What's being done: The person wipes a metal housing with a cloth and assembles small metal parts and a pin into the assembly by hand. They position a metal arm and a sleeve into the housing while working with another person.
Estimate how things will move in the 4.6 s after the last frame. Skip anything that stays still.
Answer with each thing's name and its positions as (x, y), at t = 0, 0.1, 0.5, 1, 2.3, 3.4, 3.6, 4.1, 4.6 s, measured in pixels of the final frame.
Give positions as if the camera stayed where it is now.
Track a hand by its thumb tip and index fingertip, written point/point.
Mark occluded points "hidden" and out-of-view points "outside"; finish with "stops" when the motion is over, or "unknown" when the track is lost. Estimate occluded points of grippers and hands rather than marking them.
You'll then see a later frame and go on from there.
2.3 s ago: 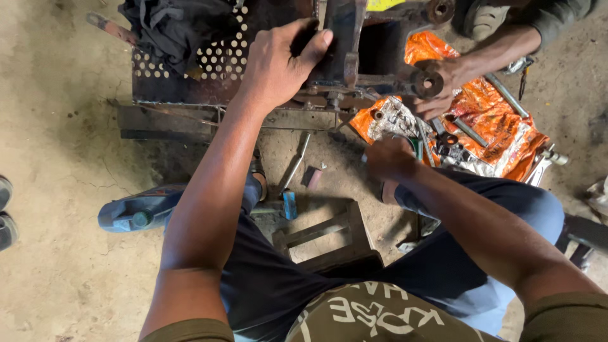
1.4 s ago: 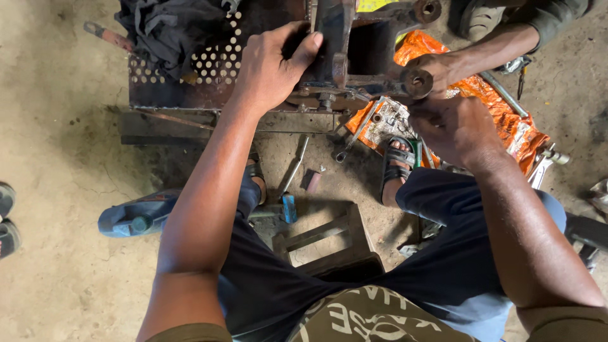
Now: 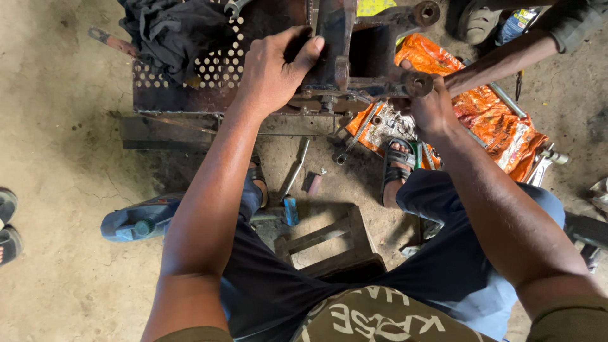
right hand: (407, 65)/(389, 83) (413, 71)/(392, 89) (413, 80)/(399, 88) (410, 71)/(405, 75) (406, 97)/(400, 91) (382, 111)/(348, 142) (335, 184)/(346, 173) (338, 209)/(349, 193) (336, 210)/(347, 193)

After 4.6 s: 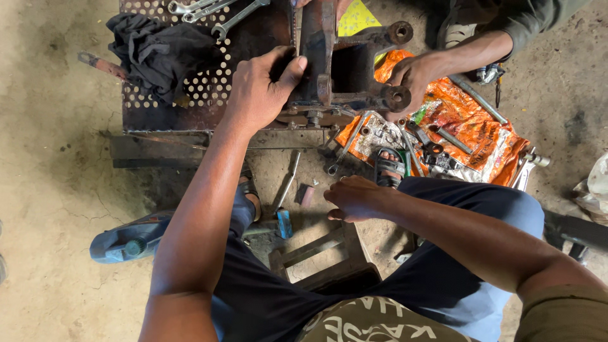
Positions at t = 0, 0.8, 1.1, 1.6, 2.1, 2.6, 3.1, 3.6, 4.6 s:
black cloth: (162, 53) (162, 53) (162, 53) (162, 53) (162, 53) (141, 52) (101, 34) (348, 221) (290, 224)
left hand: (306, 60)/(295, 52) (306, 59)/(296, 54) (305, 60)/(295, 54) (304, 57)/(294, 50) (307, 58)/(292, 47) (222, 35)/(200, 14) (104, 18)/(80, 9) (345, 232)/(310, 180) (255, 209)/(274, 178)
right hand: (328, 220)/(338, 203) (318, 217)/(322, 188) (317, 211)/(322, 184) (333, 182)/(337, 174) (324, 202)/(334, 184) (331, 188)/(344, 160) (320, 207)/(328, 181) (329, 197)/(291, 186) (291, 236)/(277, 214)

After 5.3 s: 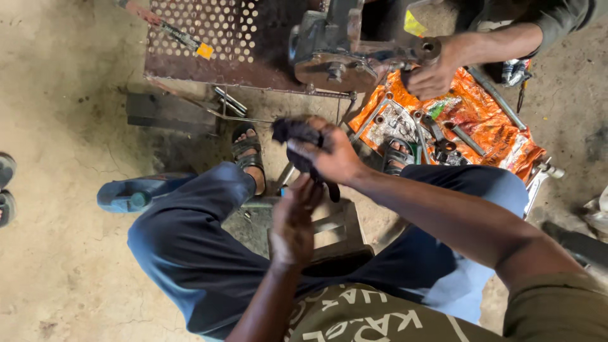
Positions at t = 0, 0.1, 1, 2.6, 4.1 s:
black cloth: (302, 144) (295, 153) (296, 200) (219, 80) outside
left hand: (275, 199)/(302, 178) (249, 179)/(266, 162) (299, 203)/(274, 163) (225, 101)/(227, 81) outside
right hand: (289, 146)/(289, 131) (287, 163)/(284, 136) (293, 192)/(292, 191) (411, 84)/(410, 71) (428, 59)/(441, 38)

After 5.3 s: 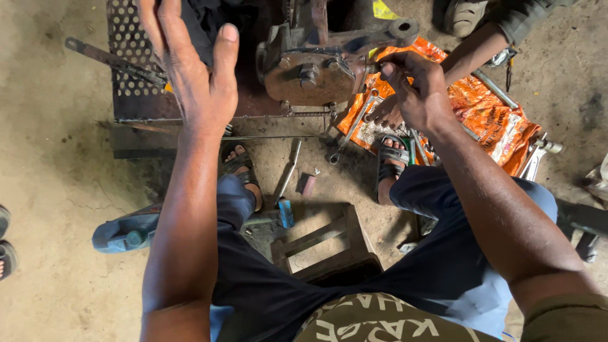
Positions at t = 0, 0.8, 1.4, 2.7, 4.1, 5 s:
left hand: (232, 30)/outside (230, 35)/outside (307, 118)/(317, 92) (325, 128)/(345, 83) (329, 137)/(341, 106) (388, 211)/(397, 161)
right hand: (385, 66)/(384, 62) (398, 56)/(404, 77) (389, 61)/(385, 65) (389, 62)/(386, 66) (392, 49)/(383, 68) (397, 54)/(384, 63)

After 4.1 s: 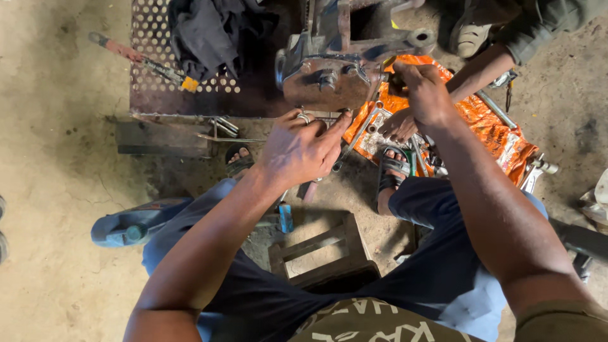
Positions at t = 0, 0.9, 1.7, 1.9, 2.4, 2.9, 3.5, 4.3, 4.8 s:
left hand: (334, 143)/(348, 113) (389, 218)/(399, 170) (343, 222)/(350, 188) stops
right hand: (398, 62)/(388, 81) (402, 68)/(389, 76) (400, 65)/(388, 81) (405, 64)/(390, 67) (401, 63)/(391, 84) (385, 77)/(385, 75) (410, 67)/(404, 87) (397, 79)/(395, 67) (413, 61)/(410, 75)

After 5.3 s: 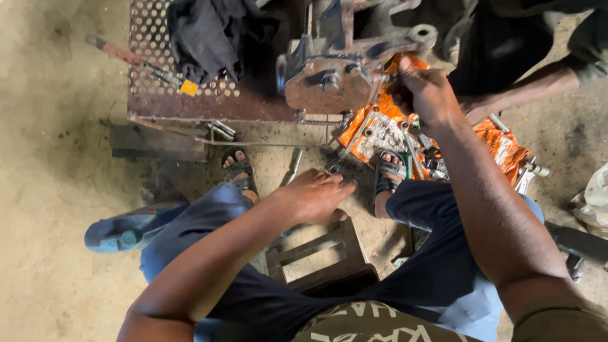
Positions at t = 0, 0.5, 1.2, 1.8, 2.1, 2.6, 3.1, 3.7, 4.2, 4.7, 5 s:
right hand: (400, 59)/(393, 83) (391, 74)/(392, 86) (404, 62)/(394, 87) (410, 68)/(400, 72) (409, 68)/(398, 68) (400, 69)/(392, 85) (399, 75)/(390, 74) (398, 73)/(387, 74) (405, 68)/(389, 79) (401, 61)/(391, 74) (403, 59)/(390, 73)

